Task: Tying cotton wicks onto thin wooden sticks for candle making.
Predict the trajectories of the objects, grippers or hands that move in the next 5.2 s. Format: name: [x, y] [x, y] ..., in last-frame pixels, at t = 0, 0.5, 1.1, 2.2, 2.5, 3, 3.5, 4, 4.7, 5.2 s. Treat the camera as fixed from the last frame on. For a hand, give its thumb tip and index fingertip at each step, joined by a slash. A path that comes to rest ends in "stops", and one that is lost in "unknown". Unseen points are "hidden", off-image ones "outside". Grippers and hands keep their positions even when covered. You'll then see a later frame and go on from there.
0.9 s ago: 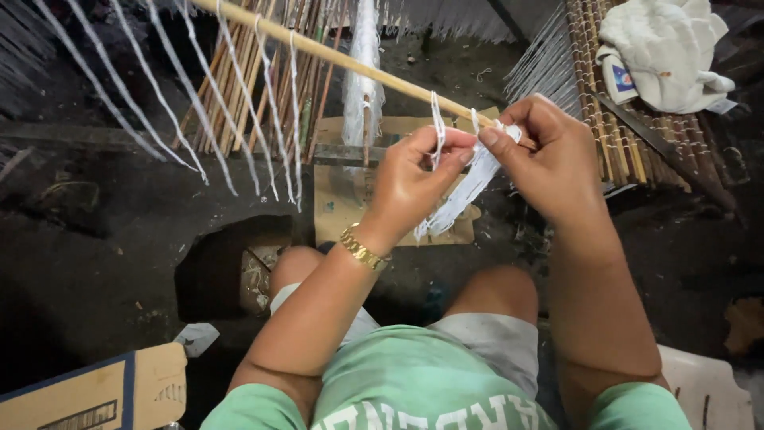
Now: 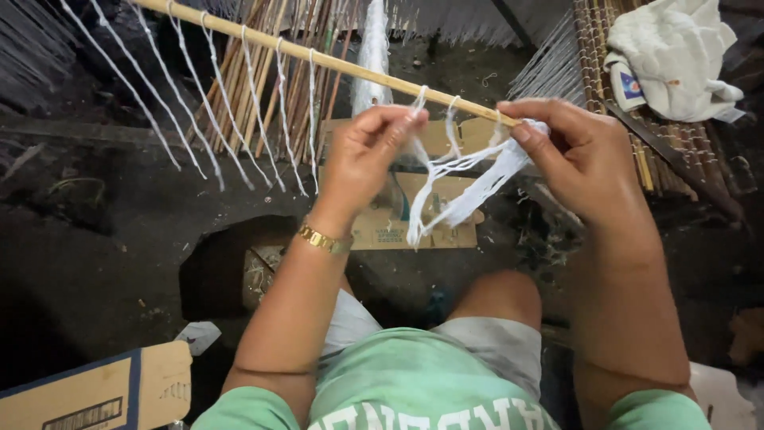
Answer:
thin wooden stick with hanging wicks: [328, 61] [350, 59] [369, 63] [382, 57] [342, 62] [315, 62] [326, 65] [312, 58] [244, 84] [246, 71]
bundle of white cotton wicks: [489, 182] [486, 184] [459, 185] [507, 172] [499, 186] [492, 147] [463, 173] [467, 178] [450, 177] [473, 182]
left hand: [412, 125]/[422, 117] [430, 134]/[409, 128] [390, 99]/[400, 123] [403, 151]/[400, 107] [387, 113]/[391, 68] [504, 156]/[494, 139] [465, 146]/[463, 132] [447, 138]/[459, 130] [323, 92]/[339, 86] [396, 114]/[410, 104]
right hand: [516, 128]/[505, 113] [524, 124]/[507, 104] [501, 127]/[493, 124] [554, 105]/[555, 106] [545, 115]/[545, 116] [530, 104]/[507, 108] [501, 119]/[491, 121] [497, 120]/[503, 121] [497, 134]/[487, 125] [526, 61]/[514, 70]

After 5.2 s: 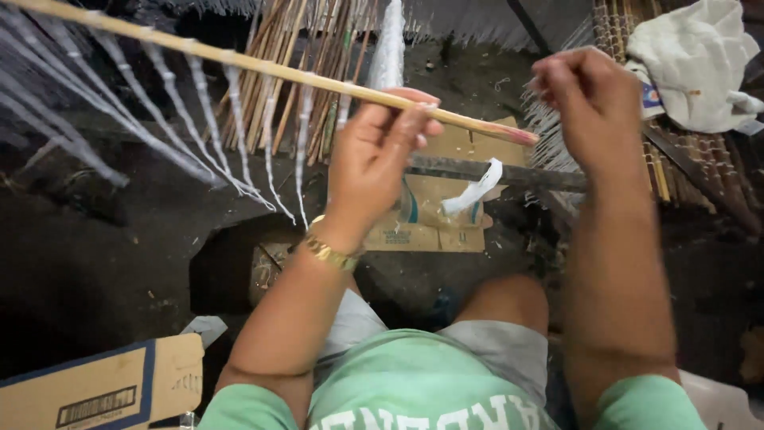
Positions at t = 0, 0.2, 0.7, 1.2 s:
thin wooden stick with hanging wicks: [275, 69] [316, 59] [356, 50] [359, 55]
left hand: [421, 115]/[434, 105] [460, 115]/[470, 108] [445, 112]/[456, 120] [478, 128]/[488, 130]
right hand: [549, 66]/[536, 74] [517, 124]/[497, 117] [519, 121]/[526, 118] [513, 127]/[524, 117]

